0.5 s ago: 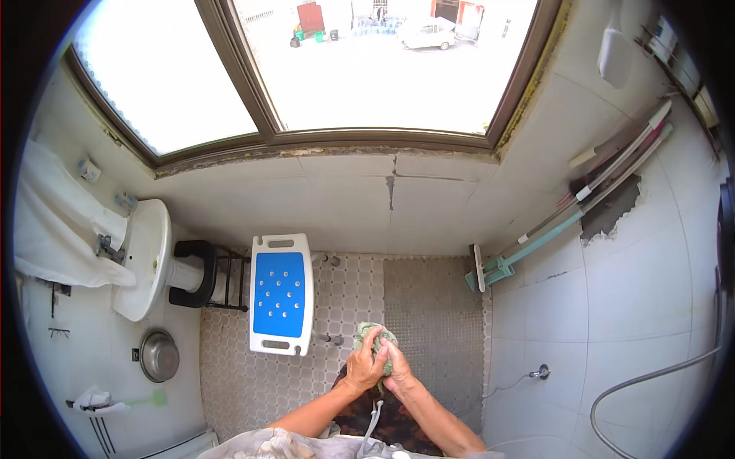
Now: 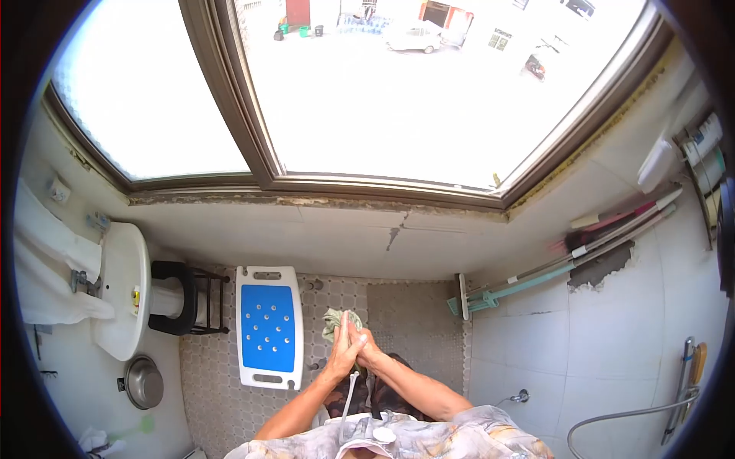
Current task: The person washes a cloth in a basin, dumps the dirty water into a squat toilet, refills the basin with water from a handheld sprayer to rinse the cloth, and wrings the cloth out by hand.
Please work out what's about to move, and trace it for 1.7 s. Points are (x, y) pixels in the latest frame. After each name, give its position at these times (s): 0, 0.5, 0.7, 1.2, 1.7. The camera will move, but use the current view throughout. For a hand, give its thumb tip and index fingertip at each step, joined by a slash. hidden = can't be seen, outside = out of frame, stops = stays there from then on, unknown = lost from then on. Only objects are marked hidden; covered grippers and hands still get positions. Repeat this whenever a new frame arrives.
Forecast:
light green cloth: (341, 324) (319, 315) (317, 316) (344, 282) (319, 293)
left hand: (363, 338)/(344, 313) (305, 313)/(301, 311) (331, 310)/(327, 302) (340, 282)/(334, 284) (326, 291)/(315, 296)
right hand: (346, 324)/(338, 330) (323, 302)/(312, 314) (310, 312)/(308, 312) (339, 279)/(334, 289) (333, 270)/(320, 295)

